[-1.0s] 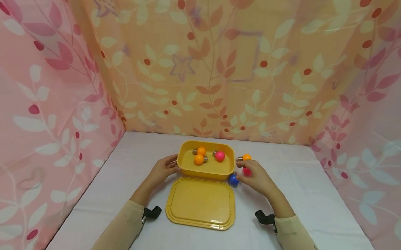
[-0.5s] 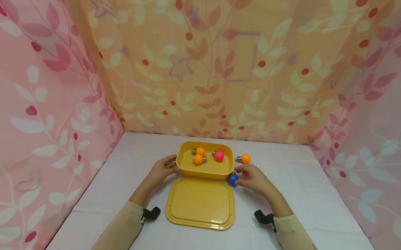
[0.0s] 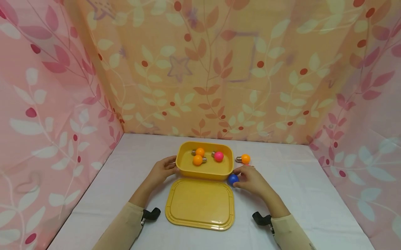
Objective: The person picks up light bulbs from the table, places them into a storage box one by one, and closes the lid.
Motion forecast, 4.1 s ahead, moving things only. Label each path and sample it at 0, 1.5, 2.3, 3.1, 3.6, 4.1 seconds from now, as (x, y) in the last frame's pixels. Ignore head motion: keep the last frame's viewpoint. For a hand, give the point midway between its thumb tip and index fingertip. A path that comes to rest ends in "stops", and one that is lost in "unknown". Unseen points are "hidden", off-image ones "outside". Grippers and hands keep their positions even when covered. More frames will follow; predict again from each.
blue light bulb: (233, 180) (239, 175) (244, 169) (243, 163) (236, 152) (225, 143)
right hand: (232, 181) (238, 177) (245, 172) (244, 164) (237, 154) (224, 144)

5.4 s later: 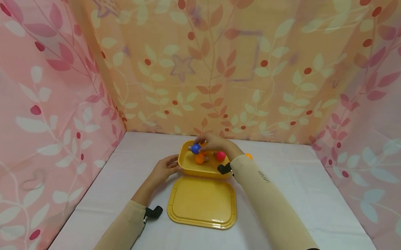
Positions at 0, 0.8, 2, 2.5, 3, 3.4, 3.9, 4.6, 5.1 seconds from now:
blue light bulb: (195, 149) (191, 154) (186, 162) stops
right hand: (195, 149) (191, 155) (200, 150) (208, 150) (216, 153) (226, 161) (237, 166) (255, 161) (256, 166)

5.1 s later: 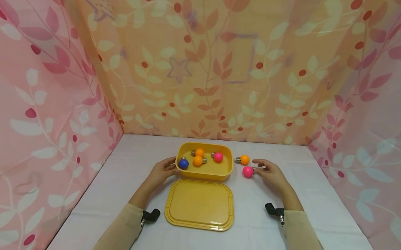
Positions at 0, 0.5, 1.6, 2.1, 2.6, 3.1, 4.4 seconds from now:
pink light bulb: (248, 172) (249, 171) (246, 172) (242, 169) (241, 163) (233, 154) (207, 156)
right hand: (253, 167) (252, 171) (250, 172) (248, 170) (246, 163) (237, 153) (210, 153)

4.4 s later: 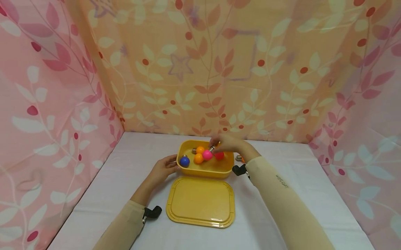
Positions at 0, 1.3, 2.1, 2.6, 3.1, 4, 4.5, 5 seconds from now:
pink light bulb: (208, 154) (208, 166) (225, 166) stops
right hand: (211, 151) (205, 161) (213, 160) (221, 162) (231, 158) (249, 149) (247, 155) (247, 157)

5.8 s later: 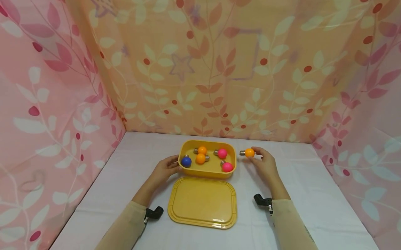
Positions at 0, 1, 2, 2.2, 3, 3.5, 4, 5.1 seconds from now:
orange light bulb: (249, 153) (242, 147) (220, 144) (216, 145) (212, 154) (213, 159) (214, 162) (217, 163)
right hand: (250, 153) (243, 147) (220, 144) (217, 145) (212, 153) (213, 159) (213, 162) (217, 154)

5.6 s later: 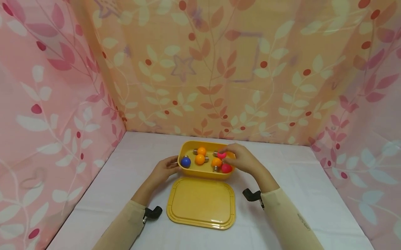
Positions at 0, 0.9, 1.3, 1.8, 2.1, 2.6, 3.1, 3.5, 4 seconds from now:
left hand: (180, 163) (174, 165) (171, 175) (173, 185) (173, 187) (171, 189) (170, 196) stops
right hand: (220, 158) (233, 169) (235, 175) (236, 186) (235, 189) (235, 193) (234, 201) (233, 203) (232, 204)

